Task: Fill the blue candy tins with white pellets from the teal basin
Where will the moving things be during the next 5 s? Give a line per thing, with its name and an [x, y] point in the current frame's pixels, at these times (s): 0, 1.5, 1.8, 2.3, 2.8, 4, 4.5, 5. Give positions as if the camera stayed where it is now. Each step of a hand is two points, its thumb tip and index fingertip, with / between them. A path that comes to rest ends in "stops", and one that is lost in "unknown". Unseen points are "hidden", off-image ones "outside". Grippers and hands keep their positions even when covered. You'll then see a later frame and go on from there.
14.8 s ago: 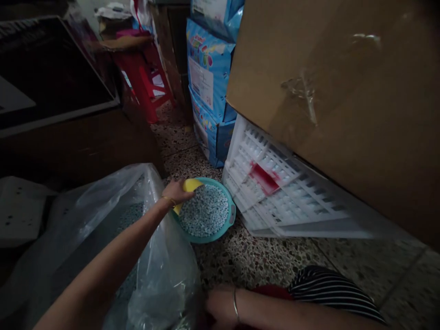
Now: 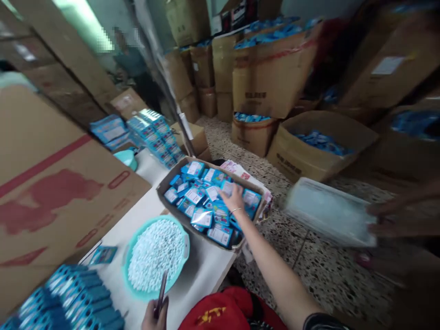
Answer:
narrow metal scoop: hidden [137, 314] [139, 308] [127, 311] [140, 311] [137, 275] [132, 269] [126, 277]
blue candy tin: [226, 189] [168, 247] [173, 260] [174, 259] [171, 257] [157, 255] [155, 259] [152, 264]
right hand: [221, 190]/[234, 184] [167, 243]/[167, 239] [168, 261]/[170, 253] [169, 253]/[172, 249] [166, 256]/[172, 248] [165, 256]/[155, 251] [162, 260]/[152, 256] [160, 264]/[150, 260]

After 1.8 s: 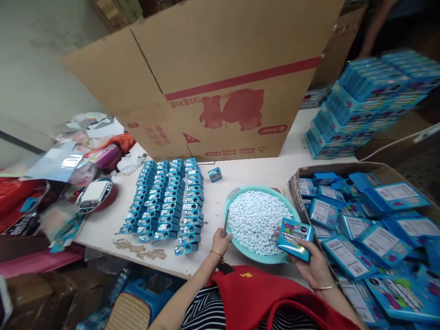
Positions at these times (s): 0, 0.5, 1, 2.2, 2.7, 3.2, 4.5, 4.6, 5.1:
narrow metal scoop: [225, 223] [220, 216] [227, 227] [262, 215] [270, 211] [264, 212] [262, 210] [265, 209] [264, 204]
blue candy tin: [295, 238] [294, 237] [297, 235] [283, 218] [277, 218] [272, 219] [279, 214] stops
left hand: [234, 233]/[226, 235] [220, 226]/[216, 223] [225, 231]/[226, 231] [259, 218]/[259, 215] [257, 210]/[258, 212] [254, 210]/[252, 214] [254, 212]/[255, 209] [256, 210]/[255, 209] [250, 204]/[248, 206]
right hand: [295, 236]/[289, 227] [296, 229]/[292, 225] [297, 231]/[298, 226] [290, 228]/[284, 213] [284, 226]/[278, 213] [278, 226]/[272, 214] [288, 224]/[282, 210] stops

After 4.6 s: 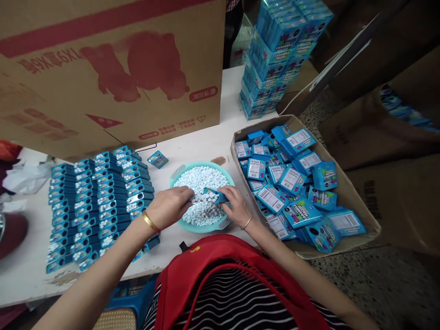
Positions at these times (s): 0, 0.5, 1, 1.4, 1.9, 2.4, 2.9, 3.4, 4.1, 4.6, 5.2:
narrow metal scoop: [200, 197] [197, 193] [193, 202] [197, 200] [204, 199] [190, 193] [197, 200] [198, 200] [183, 191] [186, 205] [193, 201]
blue candy tin: [215, 194] [217, 197] [230, 193] [227, 195] [214, 197] [215, 197] [230, 192] [222, 196] [217, 196] [225, 193] [210, 198]
left hand: [191, 202]/[192, 201] [181, 200]/[182, 201] [195, 205]/[197, 201] [191, 206]/[191, 201] [189, 201]/[191, 201] [176, 202]/[178, 200] [199, 203]/[199, 199] [192, 208]/[193, 202] [178, 201]/[177, 198] [186, 210]/[186, 207] [184, 210]/[187, 202]
right hand: [224, 202]/[216, 191] [224, 203]/[217, 192] [231, 199]/[231, 189] [231, 200]/[227, 190] [222, 204]/[214, 193] [224, 203]/[217, 193] [230, 198]/[232, 189] [228, 203]/[224, 192] [222, 204]/[223, 193] [227, 200]/[228, 190] [215, 205]/[212, 194]

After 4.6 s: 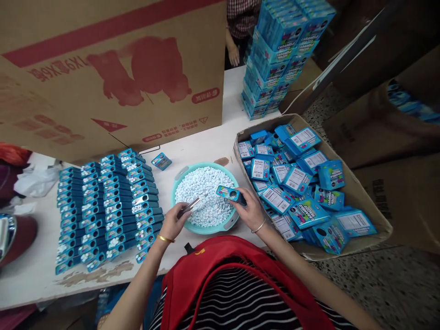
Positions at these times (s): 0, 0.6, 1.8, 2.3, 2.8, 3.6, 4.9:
narrow metal scoop: [190, 206] [198, 202] [154, 149] [179, 197] [195, 205] stops
blue candy tin: [229, 193] [215, 199] [158, 158] stops
blue candy tin: hidden hidden [260, 146] [270, 149] [244, 195] [227, 202] [233, 207]
left hand: [191, 212]/[190, 208] [189, 211]/[192, 203] [157, 154]/[151, 150] [173, 204]/[174, 199] [197, 206]/[198, 201] [194, 207]/[195, 201] [200, 206]/[201, 201]
right hand: [231, 201]/[232, 191] [219, 206]/[216, 195] [254, 148]/[275, 142] [265, 155]/[276, 145] [248, 191]/[241, 184] [221, 215]/[228, 189] [224, 221]/[235, 195]

